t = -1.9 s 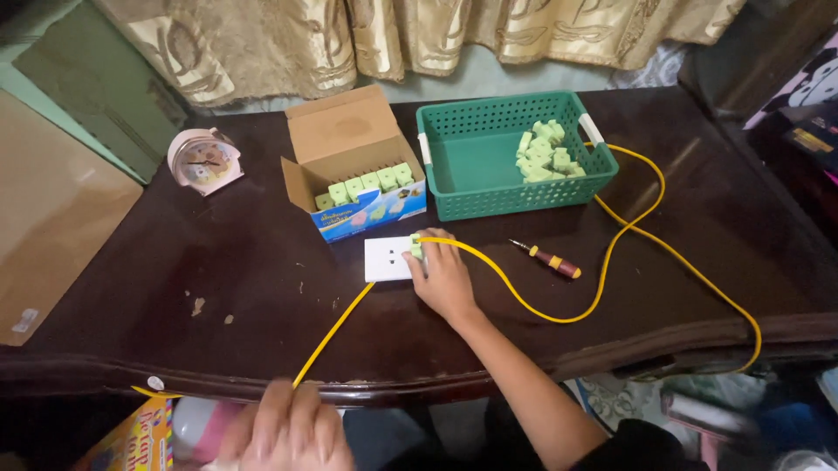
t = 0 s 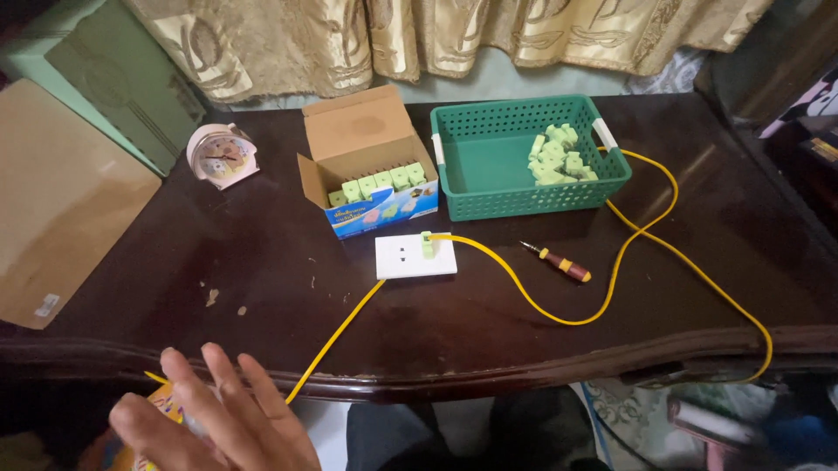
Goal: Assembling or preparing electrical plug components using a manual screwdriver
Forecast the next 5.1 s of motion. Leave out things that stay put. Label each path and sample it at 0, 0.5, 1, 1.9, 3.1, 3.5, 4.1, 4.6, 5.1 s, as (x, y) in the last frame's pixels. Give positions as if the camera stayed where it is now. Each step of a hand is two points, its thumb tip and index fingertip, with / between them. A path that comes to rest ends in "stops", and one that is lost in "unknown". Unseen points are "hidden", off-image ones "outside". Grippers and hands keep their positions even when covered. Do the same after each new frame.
right hand: (141, 433)/(133, 402) (102, 447)/(75, 419) (85, 452)/(108, 357) (276, 247)/(304, 198) unknown

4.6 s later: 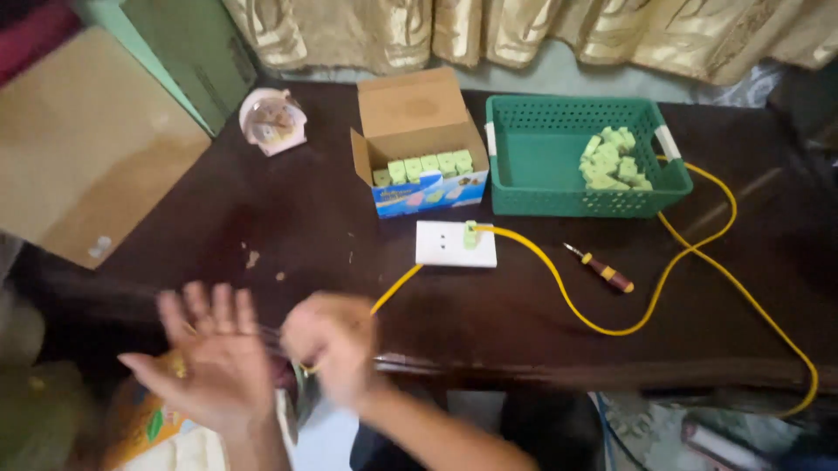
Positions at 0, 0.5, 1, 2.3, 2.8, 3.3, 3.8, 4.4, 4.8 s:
light green plug casing: (471, 235) (471, 235) (489, 226) (488, 228) (494, 224) (489, 227) stops
yellow plug cable: (673, 262) (673, 262) (673, 262) (673, 262) (697, 260) (694, 261) stops
left hand: (133, 364)/(176, 301) (432, 290)/(409, 248) (484, 261)/(451, 216) (481, 258)/(447, 216) (409, 230)/(406, 198) (351, 231)/(392, 197) (473, 261)/(453, 216) stops
right hand: (305, 320)/(328, 349) (485, 255)/(496, 244) (474, 235)/(486, 210) (472, 236)/(484, 219) (481, 232)/(494, 216) (473, 235)/(487, 218) stops

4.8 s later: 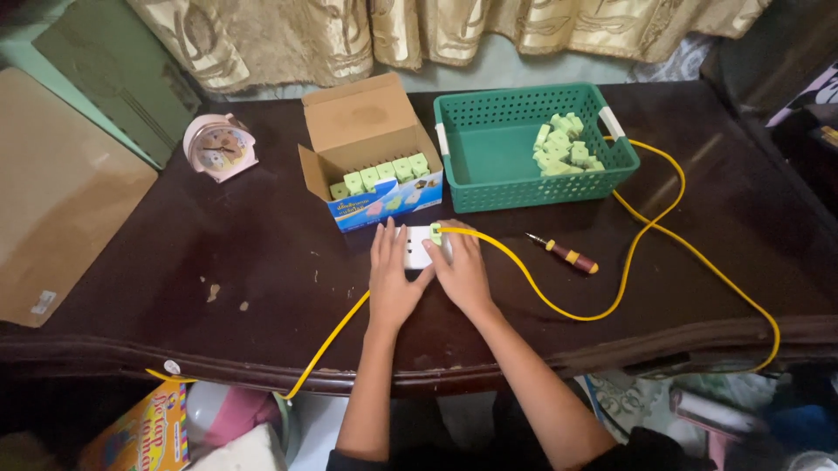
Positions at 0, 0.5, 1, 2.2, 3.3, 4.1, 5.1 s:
light green plug casing: (436, 234) (436, 234) (436, 235) (437, 235) (438, 235) (456, 224) (506, 281)
yellow plug cable: (636, 239) (636, 239) (636, 239) (636, 239) (636, 239) (643, 244) (701, 274)
left hand: (435, 265)/(405, 225) (436, 266)/(405, 226) (438, 265)/(406, 225) (437, 265)/(407, 226) (438, 265)/(407, 226) (441, 260)/(405, 222) (505, 299)/(492, 271)
right hand: (423, 243)/(437, 224) (423, 245)/(438, 221) (424, 247)/(437, 222) (425, 247)/(437, 222) (426, 245)/(437, 225) (445, 237)/(456, 225) (564, 262)/(580, 261)

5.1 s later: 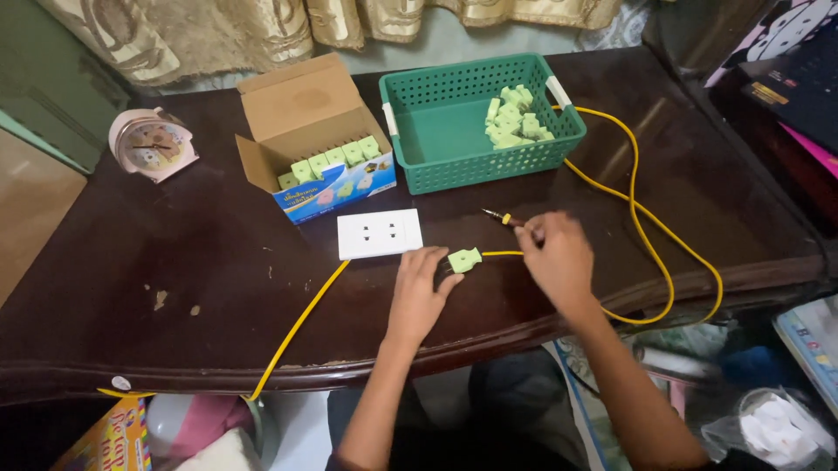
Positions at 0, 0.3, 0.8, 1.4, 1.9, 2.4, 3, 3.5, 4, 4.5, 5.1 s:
red and yellow screwdriver: (517, 222) (517, 221) (481, 230) (475, 236) (464, 245) (466, 241) stops
right hand: (519, 236)/(534, 234) (526, 227)/(538, 221) (484, 220)/(487, 202) (476, 226)/(478, 207) (472, 235)/(455, 221) (465, 231)/(463, 219) (466, 229)/(462, 209) (474, 225)/(457, 212) (466, 228)/(458, 220) (465, 229)/(468, 214) (463, 226)/(472, 212)

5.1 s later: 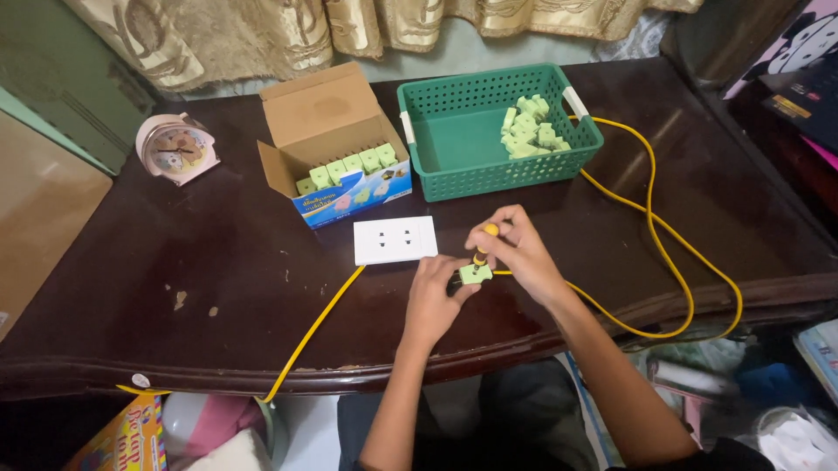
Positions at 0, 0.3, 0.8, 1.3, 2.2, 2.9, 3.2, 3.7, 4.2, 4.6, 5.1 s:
light green plug casing: (475, 273) (475, 274) (471, 272) (468, 270) (468, 269) (469, 270) (469, 269) (473, 289) stops
red and yellow screwdriver: (483, 249) (480, 245) (478, 244) (476, 244) (478, 243) (482, 243) (488, 234) (493, 238) (488, 238) (494, 235) (504, 236)
left hand: (478, 289)/(469, 266) (476, 288)/(468, 265) (472, 283)/(463, 262) (469, 282)/(461, 260) (469, 282)/(461, 260) (472, 285)/(456, 249) (471, 284)/(454, 249) (474, 306)/(451, 252) (485, 305)/(463, 273) (483, 297)/(459, 266) (496, 287)/(463, 258)
right hand: (478, 235)/(488, 221) (495, 219)/(475, 208) (486, 226)/(472, 218) (482, 226)/(477, 222) (479, 230)/(483, 215) (482, 228)/(488, 220) (491, 218)/(497, 212) (500, 218)/(503, 214) (496, 222)/(500, 217) (505, 220)/(508, 217) (518, 220)/(520, 216)

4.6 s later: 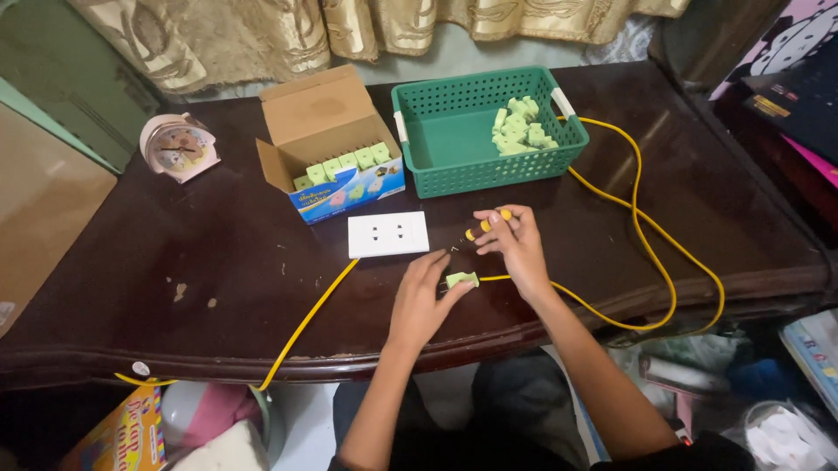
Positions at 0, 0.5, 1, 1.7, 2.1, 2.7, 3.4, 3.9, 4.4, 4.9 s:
red and yellow screwdriver: (483, 226) (493, 228) (521, 227) (518, 232) (518, 232) (518, 232) (518, 232) (518, 232) (518, 232) (506, 231)
brass plug prong: hidden hidden hidden hidden hidden hidden (443, 260) (444, 260) (429, 256) (415, 251)
brass plug prong: hidden hidden hidden hidden hidden hidden (445, 266) (448, 268) (417, 269) (416, 263)
left hand: (473, 287)/(450, 258) (485, 278)/(455, 251) (475, 303)/(449, 261) (462, 295)/(450, 276) (460, 279)/(452, 269) (474, 303)/(457, 259) (456, 276)/(451, 253) (449, 267)/(446, 262) (409, 272)/(407, 273) (408, 260)/(408, 261)
right hand: (494, 212)/(497, 210) (507, 213)/(509, 210) (534, 238)/(545, 229) (501, 259)/(508, 249) (485, 278)/(488, 276) (480, 280)/(485, 277) (486, 260)/(485, 261) (481, 261)/(479, 264) (541, 219)/(538, 218) (502, 235)/(513, 230)

